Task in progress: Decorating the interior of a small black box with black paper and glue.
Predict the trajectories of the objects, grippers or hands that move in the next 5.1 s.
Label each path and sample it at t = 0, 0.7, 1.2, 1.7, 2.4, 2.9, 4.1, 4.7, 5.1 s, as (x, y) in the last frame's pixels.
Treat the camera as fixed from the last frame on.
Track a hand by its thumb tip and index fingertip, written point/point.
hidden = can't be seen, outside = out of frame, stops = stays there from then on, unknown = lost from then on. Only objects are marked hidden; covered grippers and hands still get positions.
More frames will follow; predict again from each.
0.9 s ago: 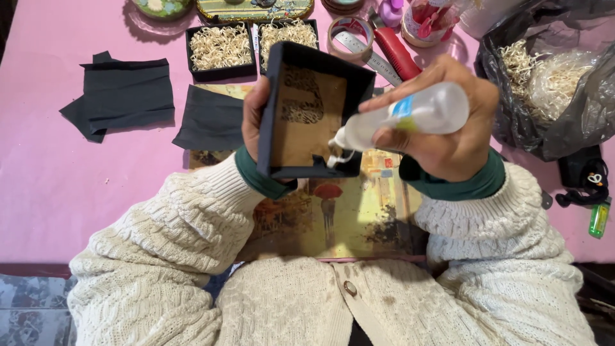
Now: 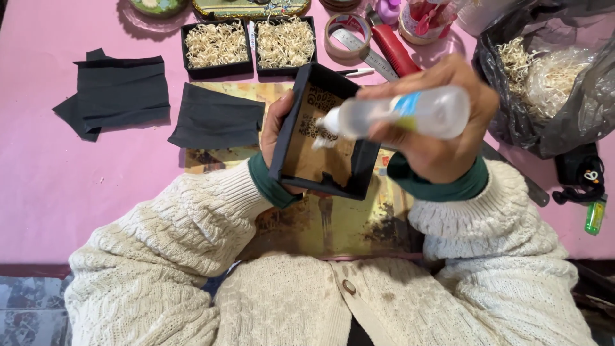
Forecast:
small black box with cardboard base: (327, 132) (336, 149) (333, 145) (324, 132) (329, 132) (332, 140) (324, 130) (314, 118) (324, 131)
clear plastic glue bottle: (397, 114) (403, 105) (401, 104) (408, 99) (384, 113) (395, 93) (410, 90) (420, 80) (403, 96)
left hand: (291, 97)/(328, 94) (307, 112)/(339, 109) (301, 108)/(338, 102) (287, 98)/(328, 91) (296, 101)/(323, 95) (299, 103)/(343, 95) (282, 96)/(326, 86) (268, 89)/(306, 80) (284, 101)/(326, 90)
right hand: (374, 129)/(408, 93) (371, 125)/(417, 82) (365, 123)/(406, 83) (371, 120)/(417, 84) (363, 131)/(389, 95) (371, 107)/(408, 72) (381, 105)/(426, 66) (378, 97)/(418, 66) (370, 112)/(414, 71)

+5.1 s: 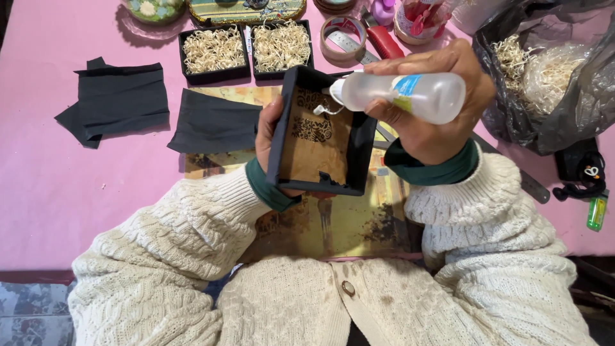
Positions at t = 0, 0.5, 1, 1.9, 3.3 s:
small black box with cardboard base: (322, 131) (319, 130) (305, 108) (302, 101) (289, 104)
clear plastic glue bottle: (400, 95) (411, 98) (419, 81) (411, 91) (386, 126)
left hand: (282, 101)/(324, 91) (280, 100)/(309, 91) (255, 83)/(297, 71) (250, 75)/(297, 60) (234, 96)/(300, 29)
right hand: (366, 112)/(411, 71) (386, 120)/(429, 71) (384, 105)/(434, 63) (374, 117)/(419, 80) (357, 159)/(387, 109)

